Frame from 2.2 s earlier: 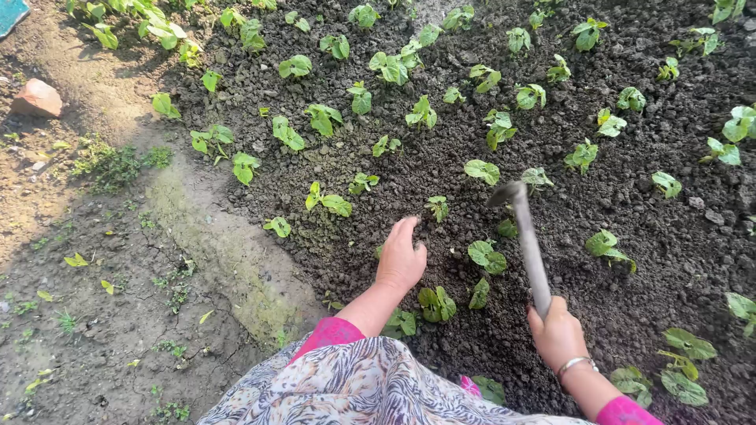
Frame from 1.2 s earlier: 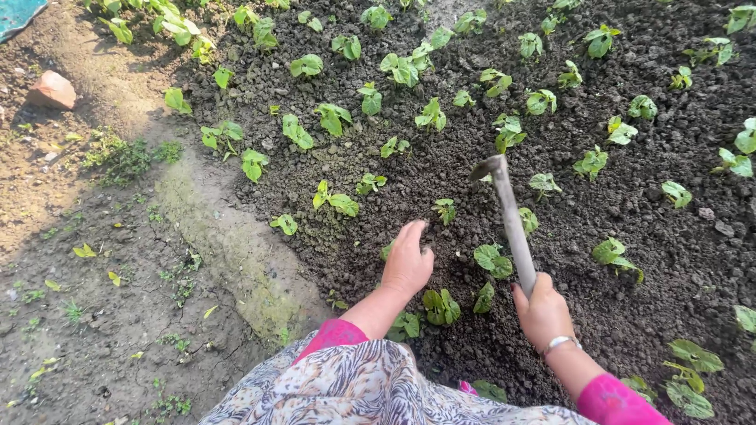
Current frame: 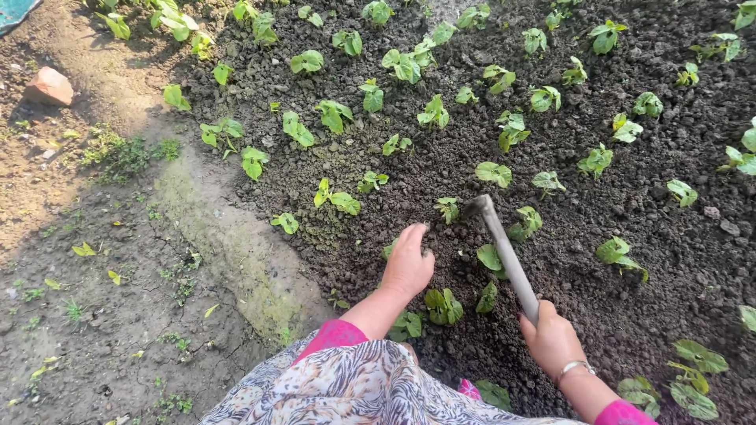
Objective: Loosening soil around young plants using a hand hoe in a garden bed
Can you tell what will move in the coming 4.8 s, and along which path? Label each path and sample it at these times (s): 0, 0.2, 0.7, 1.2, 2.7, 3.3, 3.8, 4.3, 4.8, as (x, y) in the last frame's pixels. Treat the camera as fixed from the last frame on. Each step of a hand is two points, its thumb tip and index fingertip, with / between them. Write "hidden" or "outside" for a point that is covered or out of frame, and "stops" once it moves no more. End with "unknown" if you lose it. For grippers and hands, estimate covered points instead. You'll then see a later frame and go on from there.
hand hoe with grey wooden handle: (507, 256) (523, 260) (504, 271) (489, 262) (440, 232) (410, 231) (430, 238) (455, 250) (457, 243)
left hand: (427, 252)/(426, 225) (427, 253)/(427, 227) (426, 253)/(431, 242) (400, 242)/(409, 224) (368, 238)/(374, 242) (371, 262)/(356, 241) (369, 264)/(373, 249) (380, 266)/(386, 248) (386, 232)/(391, 225)
right hand: (521, 318)/(538, 321) (530, 328)/(546, 325) (528, 329)/(543, 331) (510, 326)/(523, 322) (462, 291)/(474, 284) (441, 284)/(454, 277) (458, 294)/(473, 291) (484, 306)/(499, 304) (477, 302)/(490, 296)

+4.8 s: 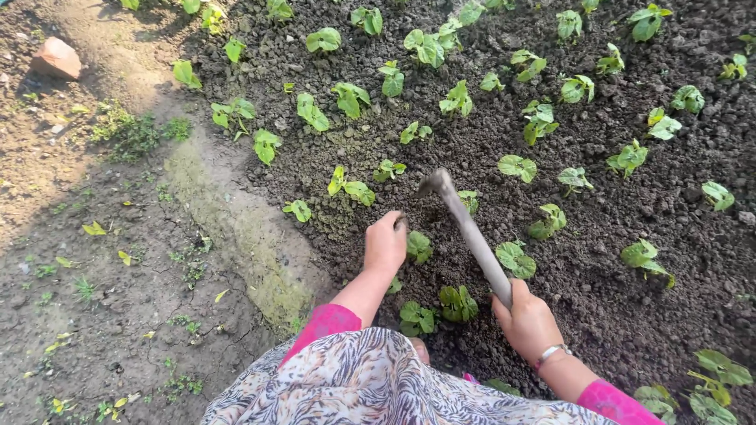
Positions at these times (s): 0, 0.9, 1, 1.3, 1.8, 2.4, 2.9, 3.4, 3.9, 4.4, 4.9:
hand hoe with grey wooden handle: (475, 237) (512, 233) (523, 241) (571, 229) (644, 278) (689, 300) (719, 252) (708, 266) (753, 293) (730, 333) (675, 319)
left hand: (403, 223)/(408, 217) (434, 219)/(427, 193) (447, 203)/(441, 177) (552, 157)/(547, 106) outside/(725, 254) (615, 353)/(602, 317) (626, 362)/(611, 325) (630, 364)/(613, 325) (608, 361)/(597, 329) (572, 348)/(559, 317) (552, 379)/(557, 342)
right hand: (493, 299)/(507, 294) (527, 301)/(543, 298) (549, 304)/(562, 304) (620, 306)/(632, 295) (673, 352)/(680, 339) (701, 369)/(714, 373) (708, 317)/(725, 324) (692, 328)/(712, 335) (743, 349)/outside (727, 408)/(750, 368) (698, 387)/(697, 344)

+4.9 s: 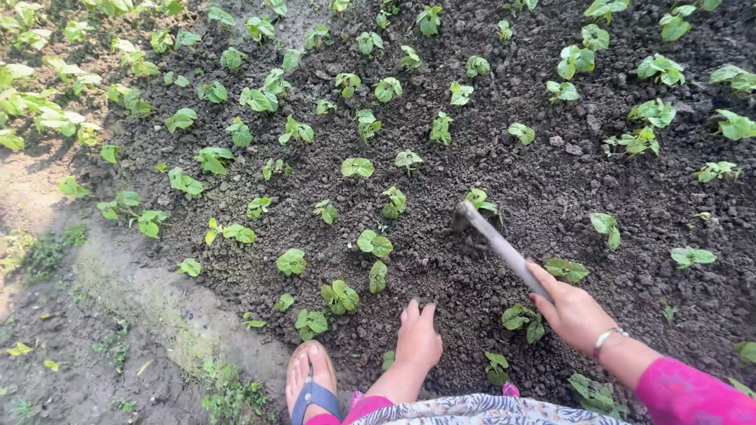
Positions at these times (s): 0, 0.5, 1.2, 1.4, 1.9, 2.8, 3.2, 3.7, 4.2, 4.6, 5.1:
hand hoe with grey wooden handle: (504, 249) (477, 234) (457, 233) (479, 229) (508, 237) (524, 254) (519, 253) (480, 278) (468, 242) (473, 238) (440, 255)
left hand: (434, 338)/(432, 304) (423, 308)/(429, 299) (430, 294)/(423, 277) (443, 294)/(429, 272) (456, 300)/(441, 274) (441, 312)/(434, 288) (430, 305)/(437, 300) (429, 306)/(438, 299) (438, 303)/(425, 278) (428, 313)/(430, 306) (413, 292)/(399, 268)
right hand: (534, 299)/(528, 263) (510, 287)/(503, 251) (498, 277)/(488, 244) (513, 272)/(506, 240) (537, 292)/(534, 255) (557, 311)/(554, 273) (551, 311)/(550, 272) (522, 317)/(508, 286) (517, 279)/(502, 247) (511, 288)/(516, 264) (478, 293)/(479, 270)

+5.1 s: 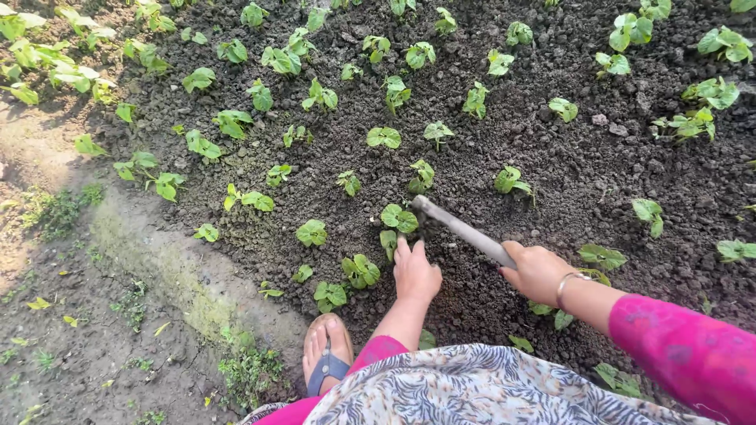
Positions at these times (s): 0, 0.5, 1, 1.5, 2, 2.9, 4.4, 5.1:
hand hoe with grey wooden handle: (465, 231) (481, 228) (468, 248) (474, 220) (501, 198) (523, 210) (491, 197) (513, 175)
left hand: (434, 268)/(420, 243) (439, 266)/(435, 246) (426, 264)/(404, 241) (446, 271)/(426, 242) (455, 280)/(443, 252) (453, 252)/(453, 245) (450, 252)/(454, 239) (454, 243)/(455, 231)
right hand: (505, 272)/(506, 249) (521, 278)/(522, 251) (512, 287)/(510, 265) (520, 258)/(523, 243) (533, 249)/(540, 229) (557, 261)/(562, 237) (528, 247)/(518, 213) (539, 227)/(535, 192)

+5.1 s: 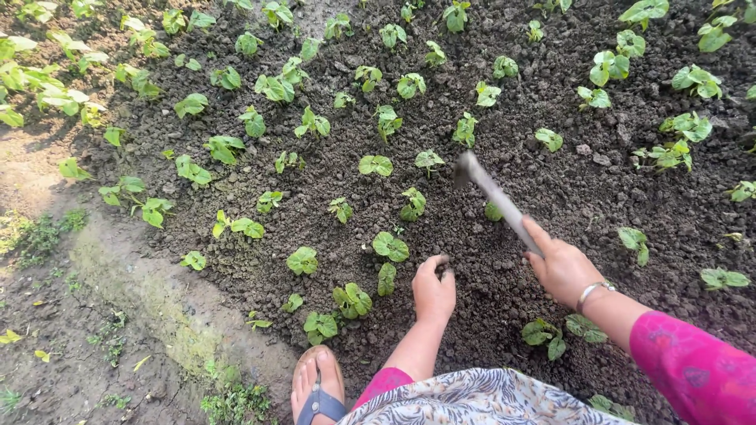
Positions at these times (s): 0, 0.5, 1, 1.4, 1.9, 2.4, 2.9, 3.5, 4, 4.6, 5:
hand hoe with grey wooden handle: (503, 204) (546, 200) (579, 231) (584, 256) (580, 263) (531, 273) (530, 255) (523, 261) (513, 234) (490, 254) (490, 252)
left hand: (447, 272)/(448, 259) (495, 287)/(478, 251) (506, 295)/(489, 260) (508, 297)/(492, 263) (504, 293)/(485, 259) (482, 290)/(462, 256) (472, 288)/(448, 256) (473, 289)/(449, 256) (470, 289)/(446, 259) (461, 288)/(436, 262) (459, 289)/(435, 267)
right hand: (531, 256)/(525, 221) (558, 252)/(563, 217) (598, 296)/(599, 252) (610, 318)/(608, 280) (617, 341)/(618, 298) (589, 329)/(567, 291) (580, 316)/(568, 271) (572, 310)/(570, 285) (551, 291)/(564, 282) (537, 296)/(548, 288) (536, 302)/(549, 294)

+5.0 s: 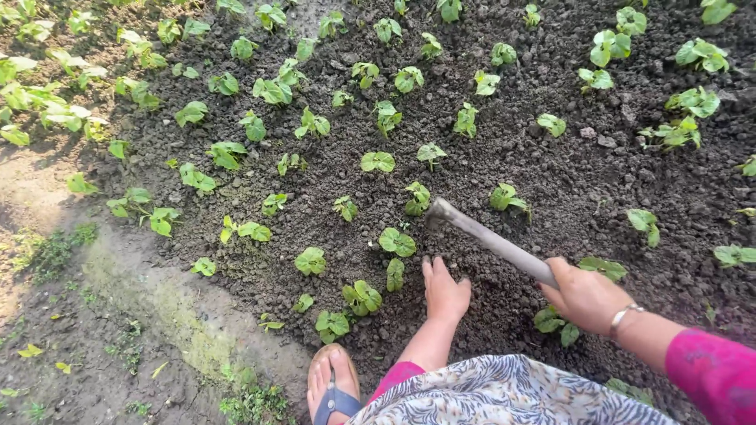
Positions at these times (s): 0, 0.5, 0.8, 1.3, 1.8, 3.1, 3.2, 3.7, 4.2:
hand hoe with grey wooden handle: (494, 241) (502, 236) (502, 230) (491, 215) (469, 239) (433, 201) (435, 201) (439, 193) (409, 217)
left hand: (465, 280)/(439, 259) (460, 286)/(436, 265) (469, 288)/(445, 264) (468, 294)/(449, 269) (467, 294)/(451, 270) (416, 246)/(408, 232) (417, 241)/(408, 228) (406, 224)/(395, 207) (359, 234)/(356, 201)
right hand: (542, 289)/(555, 280) (544, 276)/(558, 272) (540, 269)/(556, 268) (515, 269)/(528, 258) (497, 286)/(509, 274) (474, 245)/(485, 231) (476, 246)/(487, 231) (480, 239)/(490, 224) (439, 268)/(449, 255)

